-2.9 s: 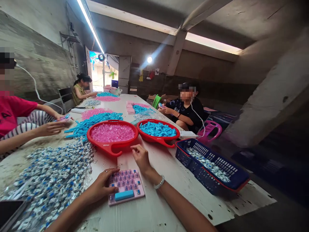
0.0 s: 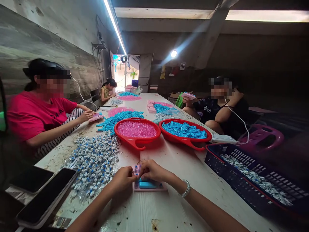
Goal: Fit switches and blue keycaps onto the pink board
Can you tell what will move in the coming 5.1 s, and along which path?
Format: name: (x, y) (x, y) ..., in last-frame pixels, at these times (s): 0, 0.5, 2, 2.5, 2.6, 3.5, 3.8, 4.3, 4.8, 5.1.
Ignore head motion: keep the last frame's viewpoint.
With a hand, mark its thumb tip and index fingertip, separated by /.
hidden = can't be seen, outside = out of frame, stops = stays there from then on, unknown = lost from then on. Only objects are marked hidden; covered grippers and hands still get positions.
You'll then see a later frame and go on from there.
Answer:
small blue keycap: hidden hidden (174, 140) (164, 167) (156, 165) (137, 167) (137, 166) (137, 166) (137, 165) hidden
left hand: (137, 175)/(134, 178) (140, 179)/(132, 180) (147, 192)/(145, 181) (137, 175)/(139, 171) (133, 166)/(136, 164) (136, 166)/(135, 166) (137, 166)/(135, 165) (139, 163)/(135, 165) (140, 161)/(136, 166) (140, 157)/(139, 159)
right hand: (142, 180)/(140, 178) (144, 181)/(140, 171) (175, 142)/(172, 138) (163, 171)/(160, 166) (155, 167)/(153, 164) (137, 169)/(137, 167) (137, 170)/(140, 167) (164, 142)/(162, 141) unknown

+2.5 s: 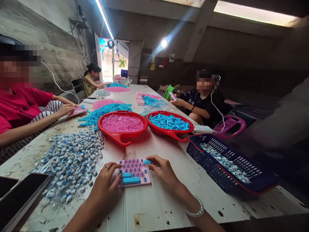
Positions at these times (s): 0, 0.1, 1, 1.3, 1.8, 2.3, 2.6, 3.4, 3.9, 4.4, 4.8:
small blue keycap: (148, 162) (139, 160) (121, 163) (121, 162) (121, 163) (121, 162) hidden hidden (121, 163) stops
small blue keycap: hidden hidden hidden hidden hidden hidden (149, 147) (91, 229) (129, 211) (155, 166) (142, 157)
left hand: (119, 173)/(122, 168) (116, 164)/(120, 161) (120, 162)/(119, 162) (121, 162)/(119, 162) (122, 160)/(119, 162) (123, 157)/(121, 162) (124, 154)/(123, 155) (124, 160)/(127, 157) (86, 168)/(97, 146) (96, 169)/(108, 145) (139, 156)/(141, 158)
right hand: (147, 165)/(144, 161) (139, 162)/(137, 159) (121, 166)/(122, 163) (121, 166)/(125, 163) (149, 136)/(147, 135) unknown

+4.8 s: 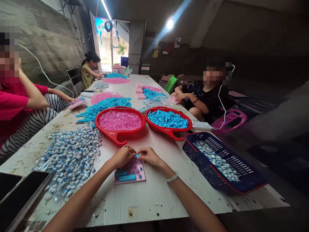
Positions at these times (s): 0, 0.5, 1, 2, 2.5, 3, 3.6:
short blue keycap: hidden hidden hidden hidden (175, 112) (128, 172) (117, 166)
left hand: (136, 154)/(137, 156) (137, 155)/(135, 157) (137, 157)/(136, 159) (146, 181)/(146, 158) unknown
right hand: (138, 158)/(136, 156) (138, 159)/(137, 158) (137, 161)/(139, 157) (175, 119)/(174, 119) (172, 114)/(170, 114) (128, 175)/(130, 173) (118, 168)/(117, 165)

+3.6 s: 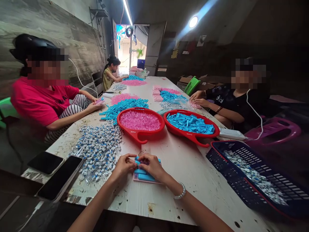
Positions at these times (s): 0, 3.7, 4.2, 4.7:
left hand: (140, 163)/(137, 158) (136, 164)/(132, 170) stops

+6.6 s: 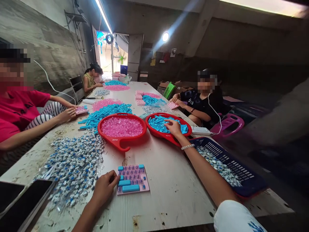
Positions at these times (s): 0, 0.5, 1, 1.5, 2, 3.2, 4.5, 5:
medium blue keycap: hidden (156, 154) (144, 180) (144, 175) (143, 175) (144, 175) hidden hidden
left hand: (119, 175)/(115, 183) (119, 175)/(115, 182) (143, 193)/(146, 176) (140, 193)/(143, 174) (142, 190)/(141, 171) (142, 198)/(144, 175) (157, 194)/(150, 177) (151, 201)/(151, 178)
right hand: (162, 123)/(163, 122) (156, 152)/(153, 150) (143, 174)/(145, 175) (145, 178)/(146, 173) (145, 178)/(145, 172) (145, 178)/(148, 178) (160, 128)/(159, 127) (173, 113)/(173, 113)

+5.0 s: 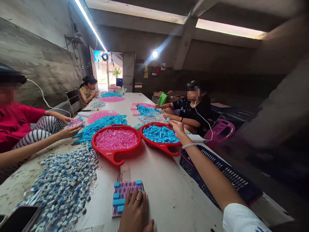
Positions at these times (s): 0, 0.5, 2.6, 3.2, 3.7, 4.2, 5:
left hand: (148, 221)/(147, 193) (139, 214)/(144, 193) (137, 212)/(145, 192) (139, 209)/(143, 193) (130, 204)/(135, 197) (128, 203)/(132, 193) (134, 221)/(140, 202)
right hand: (165, 123)/(165, 122) (163, 135)/(160, 134) unknown

